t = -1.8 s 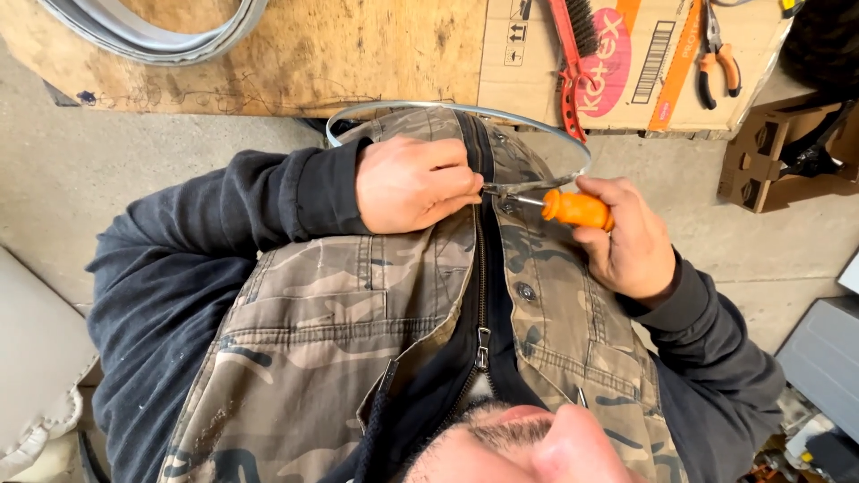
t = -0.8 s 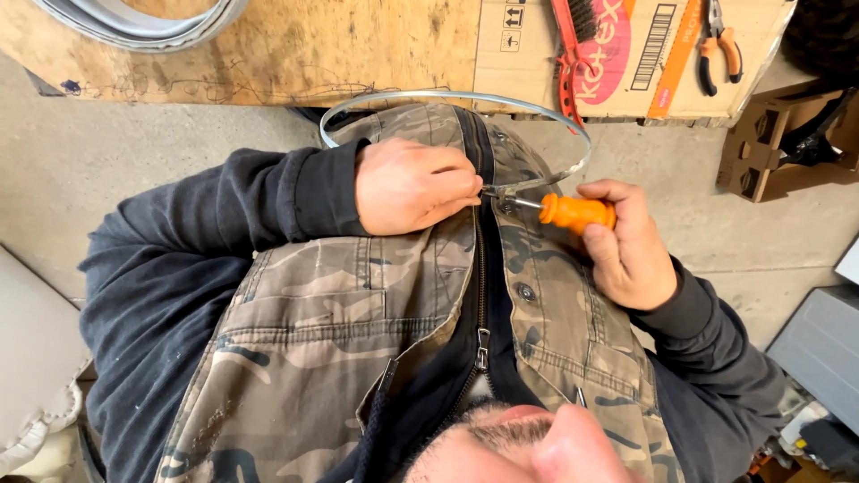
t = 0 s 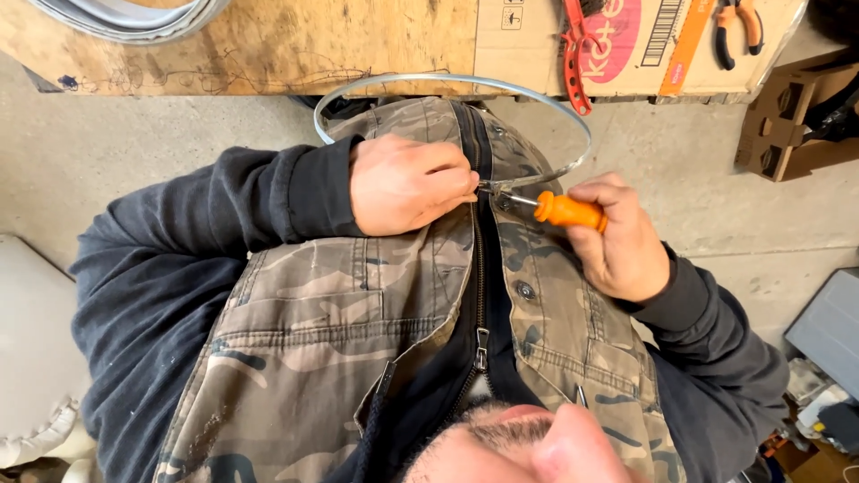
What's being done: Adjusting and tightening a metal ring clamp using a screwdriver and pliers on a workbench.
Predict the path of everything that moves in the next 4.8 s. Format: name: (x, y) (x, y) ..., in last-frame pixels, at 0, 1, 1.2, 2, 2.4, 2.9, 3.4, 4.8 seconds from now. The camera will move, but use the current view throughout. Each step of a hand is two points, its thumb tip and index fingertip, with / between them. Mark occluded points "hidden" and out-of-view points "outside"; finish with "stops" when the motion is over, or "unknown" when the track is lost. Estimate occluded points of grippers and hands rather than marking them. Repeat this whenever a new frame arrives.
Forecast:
orange-handled screwdriver: (558, 209) (567, 206) (570, 203) (574, 194) (571, 200) (560, 212) (571, 202) (562, 208)
right hand: (573, 230)/(586, 190) (583, 227)/(603, 181) (586, 224)/(602, 170) (585, 226)/(617, 153) (590, 216)/(610, 144) (607, 210)/(592, 180) (605, 223)/(596, 171) (589, 216)/(588, 167)

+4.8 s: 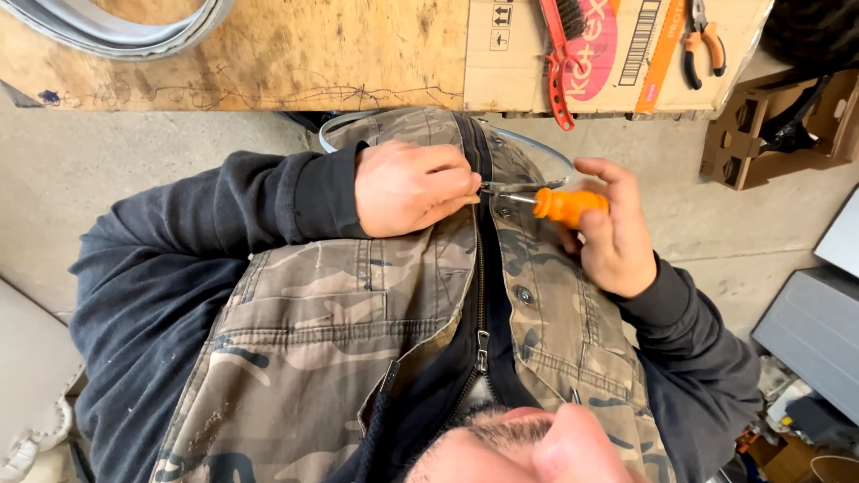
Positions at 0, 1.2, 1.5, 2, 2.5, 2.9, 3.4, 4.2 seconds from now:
right hand: (583, 212)/(579, 165) (572, 223)/(578, 165) (584, 208)/(575, 171) (590, 206)/(583, 165) (577, 217)/(591, 164) (573, 221)/(584, 162) (608, 192)/(567, 175) (572, 221)/(582, 180)

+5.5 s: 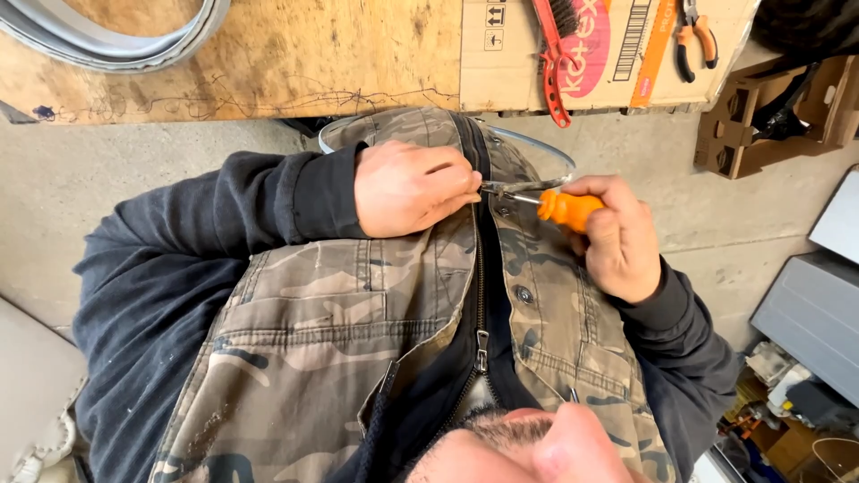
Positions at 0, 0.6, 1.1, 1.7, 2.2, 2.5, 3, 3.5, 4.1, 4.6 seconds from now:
right hand: (589, 212)/(574, 187) (573, 225)/(587, 176) (578, 213)/(574, 184) (557, 222)/(578, 171) (563, 227)/(580, 181) (578, 221)/(577, 182) (566, 217)/(584, 182) (563, 217)/(584, 171) (578, 207)/(575, 175) (585, 204)/(579, 182)

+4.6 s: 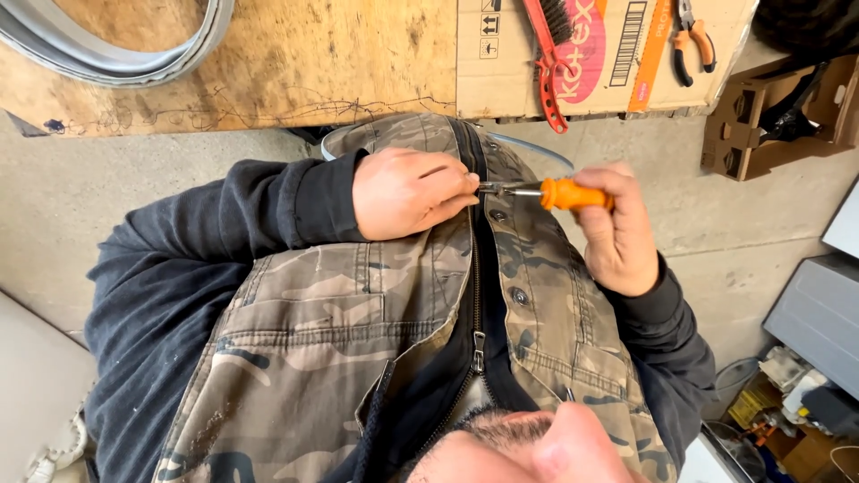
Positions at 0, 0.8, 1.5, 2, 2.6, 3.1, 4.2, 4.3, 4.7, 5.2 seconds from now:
orange-handled screwdriver: (561, 195) (549, 205) (560, 201) (559, 209) (553, 208) (553, 209) (566, 204) (574, 206) (572, 197) (577, 166)
thin metal ring clamp: (502, 186) (500, 190) (501, 188) (502, 190) (501, 192) (500, 198) (520, 186) (521, 187) (521, 184) (526, 154)
left hand: (468, 206)/(469, 186) (466, 208)/(466, 187) (469, 207)/(470, 186) (471, 207)/(472, 187) (463, 203)/(470, 185) (466, 208)/(468, 193) (481, 203)/(495, 180) (482, 202)/(496, 179) (482, 204)/(496, 178) (489, 169)/(500, 145)
right hand: (585, 205)/(578, 182) (565, 213)/(574, 178) (573, 215)/(577, 182) (557, 226)/(582, 192) (570, 221)/(580, 182) (570, 214)/(575, 177) (578, 218)/(582, 194) (568, 221)/(590, 195) (593, 216)/(593, 185) (612, 170)/(596, 150)

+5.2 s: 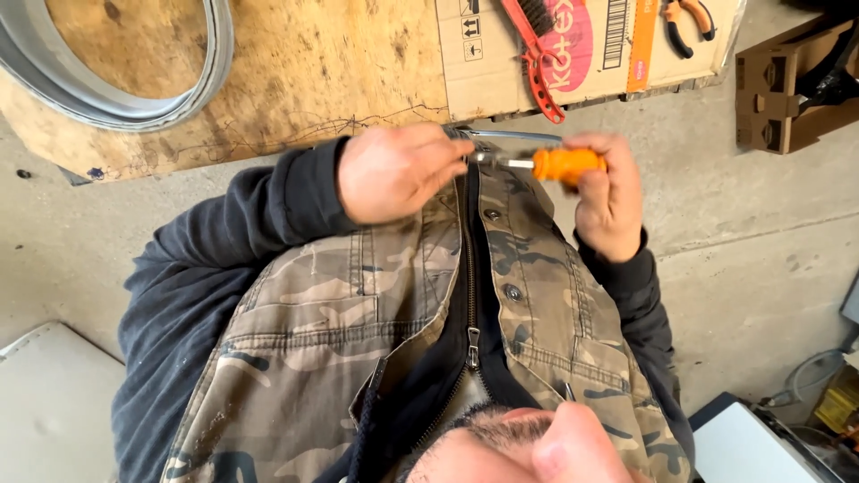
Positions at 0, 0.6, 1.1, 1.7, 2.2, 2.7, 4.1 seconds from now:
orange-handled screwdriver: (553, 164) (553, 29) (550, 36) (550, 33) (552, 29) outside (543, 25)
thin metal ring clamp: (493, 154) (487, 30) (482, 35) (479, 41) (486, 48) (479, 34) (474, 40)
left hand: (459, 172)/(468, 149) (458, 39)/(460, 25) (450, 46)/(454, 27) (447, 53)/(454, 35) (448, 60)/(453, 44) (439, 43)/(443, 32) (438, 45)/(439, 32)
right hand: (586, 163)/(571, 146) (586, 31)/(575, 12) (574, 40)/(573, 11) (584, 32)/outside (567, 40)/outside (575, 0)/outside (546, 42)/outside

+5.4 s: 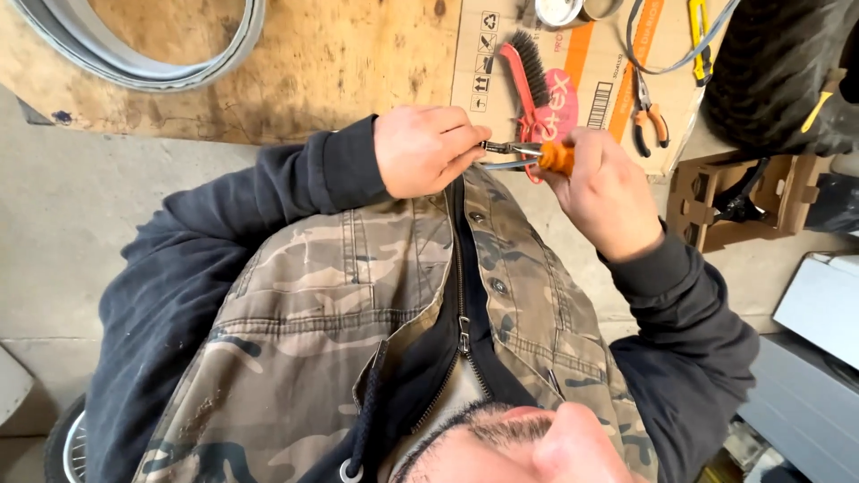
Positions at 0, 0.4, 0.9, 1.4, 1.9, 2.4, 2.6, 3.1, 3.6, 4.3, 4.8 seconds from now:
orange-handled screwdriver: (550, 157) (557, 164) (551, 178) (556, 177) (550, 170) (556, 171) (555, 167) (558, 170) (557, 170) (553, 184) (549, 195)
thin metal ring clamp: (501, 149) (495, 152) (495, 156) (495, 160) (494, 157) (498, 158) (498, 159) (497, 163) (496, 162) (492, 165) (488, 167)
left hand: (478, 155)/(485, 138) (473, 159)/(480, 142) (472, 168)/(482, 150) (472, 169)/(481, 151) (472, 171)/(480, 151) (471, 172)/(474, 158) (471, 174)/(477, 157) (471, 173)/(473, 160) (471, 172)/(470, 159) (469, 178)/(469, 165) (468, 182)/(472, 164)
right hand: (540, 178)/(570, 138) (597, 165)/(582, 139) (602, 167)/(565, 161) (613, 164)/(573, 155) (585, 182)/(572, 149) (583, 182)/(583, 151) (584, 183)/(574, 150) (590, 185)/(583, 155) (588, 173)/(569, 151) (557, 198)/(559, 154) (551, 211)/(563, 178)

